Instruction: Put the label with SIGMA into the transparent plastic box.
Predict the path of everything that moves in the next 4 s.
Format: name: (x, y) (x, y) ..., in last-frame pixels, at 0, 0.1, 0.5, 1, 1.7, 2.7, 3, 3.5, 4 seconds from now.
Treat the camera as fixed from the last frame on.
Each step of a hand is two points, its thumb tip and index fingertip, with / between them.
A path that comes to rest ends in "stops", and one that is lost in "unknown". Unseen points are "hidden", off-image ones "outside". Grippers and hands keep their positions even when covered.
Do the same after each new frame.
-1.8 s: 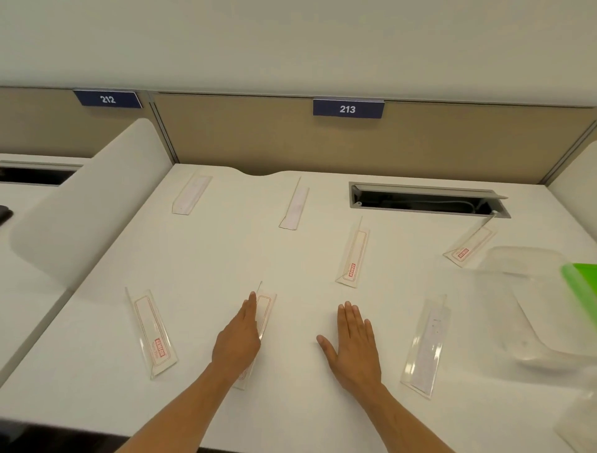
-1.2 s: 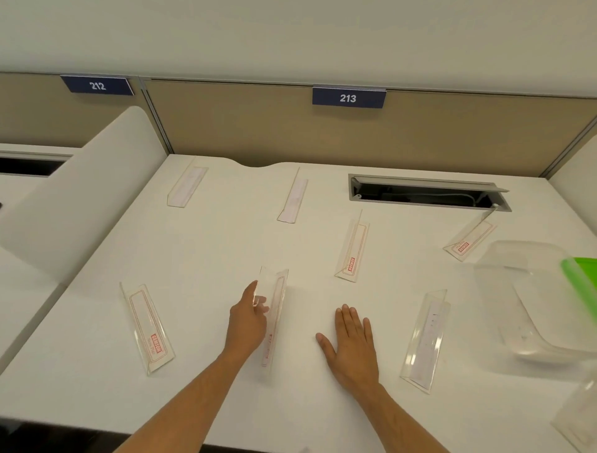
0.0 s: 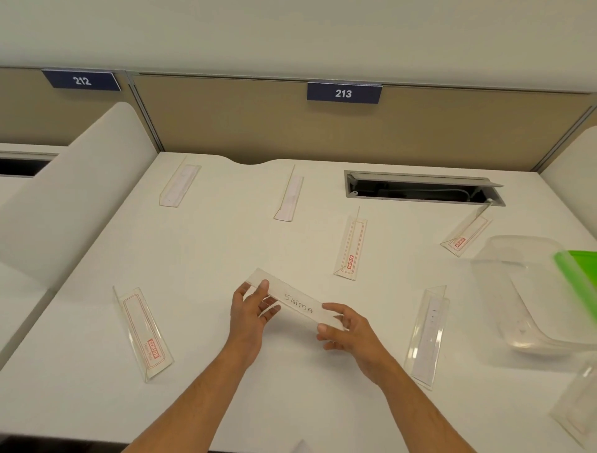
clear label holder marked SIGMA: (295, 302) (300, 302) (309, 306) (313, 314) (316, 311) (351, 315) (386, 314) (486, 295) (571, 284)
left hand: (266, 282)/(260, 282) (269, 290)/(263, 285) (278, 314)/(271, 296) (284, 333)/(273, 304) (287, 329)/(274, 291) (318, 329)/(307, 290) (346, 319)/(335, 279) (373, 329)/(367, 301) (386, 324)/(381, 296)
right hand: (317, 329)/(321, 307) (324, 325)/(330, 301) (336, 324)/(344, 291) (342, 334)/(347, 294) (344, 330)/(351, 293) (378, 339)/(382, 301) (409, 343)/(419, 304) (493, 333)/(526, 308) (565, 313)/outside

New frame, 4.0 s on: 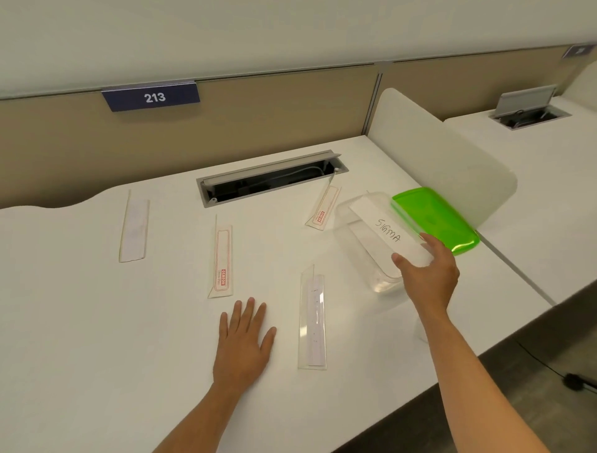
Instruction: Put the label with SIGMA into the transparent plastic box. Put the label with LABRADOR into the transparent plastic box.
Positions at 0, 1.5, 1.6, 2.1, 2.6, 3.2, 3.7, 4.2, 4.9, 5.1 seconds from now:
clear label holder marked SIGMA: (389, 231) (375, 242) (374, 250) stops
clear label holder marked LABRADOR: (312, 319) (312, 319) (312, 319) (312, 319) (310, 319) (278, 340) (233, 361) (184, 356) (167, 369) (167, 370)
left hand: (269, 328)/(260, 301) (271, 328)/(261, 302) (270, 328)/(261, 303) (270, 328)/(260, 302) (271, 331)/(259, 304) (249, 336)/(248, 302) (209, 367)/(201, 343) (150, 367)/(145, 367) (105, 367)/(130, 374) (99, 366)/(131, 375)
right hand: (394, 255)/(420, 234) (373, 258)/(390, 251) (379, 240)/(393, 232) (324, 282)/(334, 278) (319, 307)/(313, 310) (285, 316)/(273, 325) (253, 312)/(252, 331) (223, 340)/(218, 309) (209, 367)/(210, 328) (211, 372)/(212, 332)

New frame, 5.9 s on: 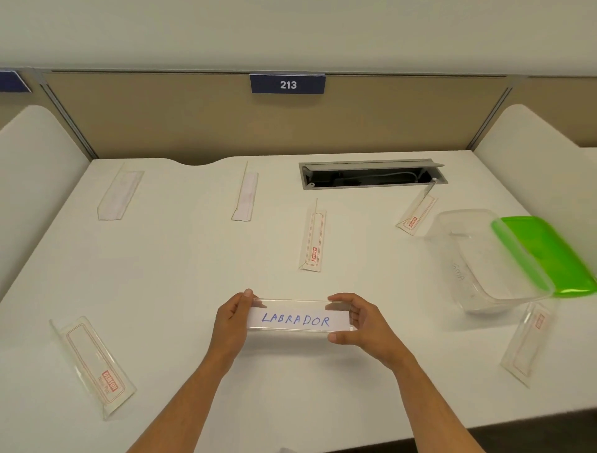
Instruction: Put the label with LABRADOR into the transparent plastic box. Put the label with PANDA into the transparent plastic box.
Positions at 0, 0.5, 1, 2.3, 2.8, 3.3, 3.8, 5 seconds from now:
clear label holder marked LABRADOR: (297, 319) (333, 325) (409, 311) (492, 249) (483, 258) stops
left hand: (248, 291)/(263, 308) (291, 290)/(301, 304) (350, 281)/(362, 284) (381, 310)/(381, 291) (383, 310)/(382, 290) (384, 310)/(382, 291) (383, 309)/(381, 291) (154, 344)/(131, 325)
right hand: (328, 339)/(330, 301) (363, 353)/(369, 315) (436, 346)/(450, 312) (500, 273)/(520, 249) (492, 291)/(509, 277) (493, 285)/(503, 279) (470, 242)/(482, 230) (267, 325)/(276, 293)

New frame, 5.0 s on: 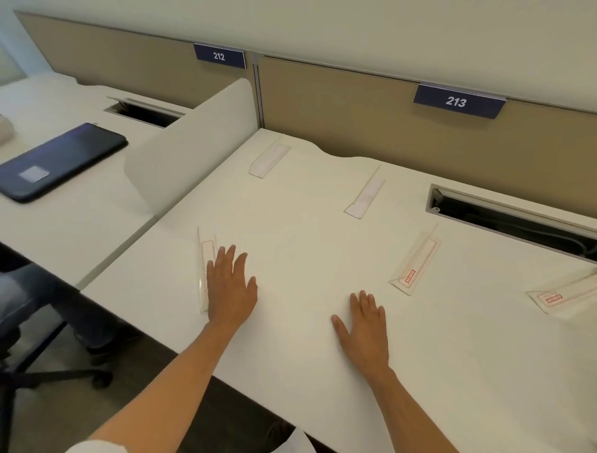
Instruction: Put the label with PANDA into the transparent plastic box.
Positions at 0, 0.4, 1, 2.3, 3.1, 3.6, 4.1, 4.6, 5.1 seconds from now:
clear label holder marked PANDA: (205, 269) (205, 260) (234, 265) (364, 300) (404, 334) (425, 345) (460, 364) (576, 367) outside
left hand: (250, 278)/(242, 256) (215, 275)/(208, 255) (221, 278)/(228, 264) (339, 266)/(343, 268) (375, 321)/(371, 308) (396, 319)/(394, 315) (425, 333)/(422, 327) (455, 347)/(454, 338) (458, 375)/(459, 345)
right hand: (338, 314)/(357, 292) (337, 316)/(355, 293) (337, 313)/(355, 294) (393, 340)/(397, 321) (449, 361)/(453, 342) (471, 378)/(475, 361) (513, 402)/(518, 383) outside outside

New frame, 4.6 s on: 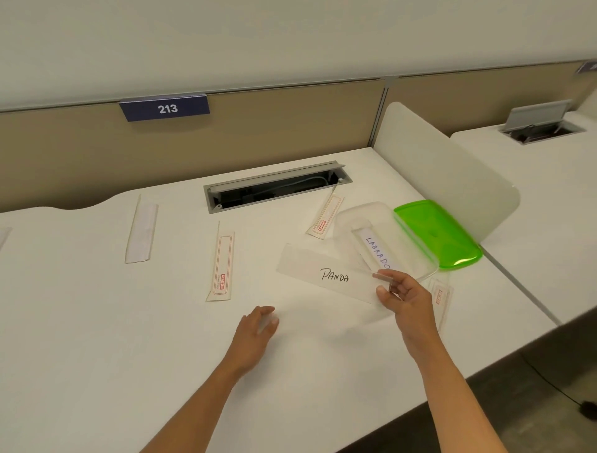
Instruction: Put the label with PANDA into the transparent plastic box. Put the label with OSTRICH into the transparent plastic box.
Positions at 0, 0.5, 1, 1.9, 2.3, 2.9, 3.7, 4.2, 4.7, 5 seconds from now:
clear label holder marked PANDA: (333, 275) (389, 230) (369, 246) (364, 255) stops
clear label holder marked OSTRICH: (221, 264) (221, 264) (221, 264) (221, 264) (221, 264) (221, 264) (219, 264) (230, 270) (243, 271) (251, 268)
left hand: (275, 317)/(275, 308) (290, 334)/(283, 309) (292, 334)/(283, 312) (291, 333)/(282, 310) (292, 333)/(281, 311) (233, 299)/(222, 288) (194, 281)/(199, 283) (210, 293)/(212, 291) (231, 304)/(241, 299) (240, 307)/(249, 299)
right hand: (376, 292)/(378, 275) (412, 253)/(427, 241) (380, 262)/(393, 251) (372, 264)/(384, 255) (318, 264)/(326, 250) (292, 309)/(304, 286) (292, 308)/(303, 285) (291, 308)/(304, 287) (269, 294)/(268, 294) (240, 311)/(250, 295)

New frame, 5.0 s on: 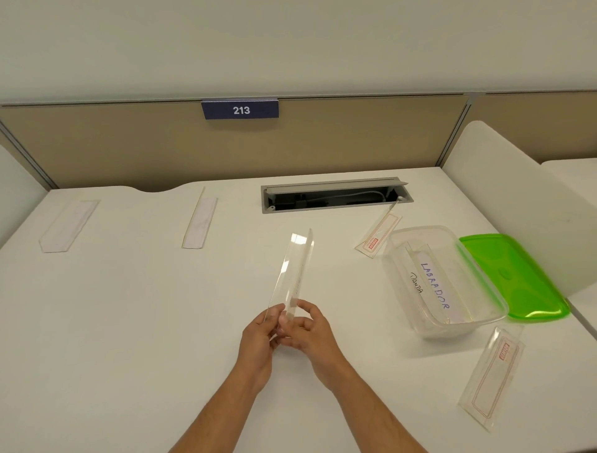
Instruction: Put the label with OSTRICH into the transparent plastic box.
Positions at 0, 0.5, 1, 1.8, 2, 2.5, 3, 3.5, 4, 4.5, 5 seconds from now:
clear label holder marked OSTRICH: (294, 276) (286, 292) (290, 317) (311, 337) (316, 337) (330, 338) (350, 341) (426, 302) (460, 275) (447, 276) (436, 282)
left hand: (277, 313)/(287, 307) (268, 300)/(278, 304) (256, 307)/(250, 311) (275, 352)/(268, 326) (280, 352)/(272, 326) (294, 350)/(286, 321) (314, 350)/(307, 321) (345, 344)/(331, 314) (345, 347)/(336, 320) stops
right hand: (277, 318)/(289, 303) (291, 343)/(298, 309) (324, 357)/(327, 322) (354, 362)/(358, 322) (359, 363)/(363, 324) (372, 368)/(377, 329) (392, 372)/(402, 332) (463, 351)/(492, 318) (475, 306)/(508, 287) (460, 306)/(480, 288) (463, 310)/(465, 300)

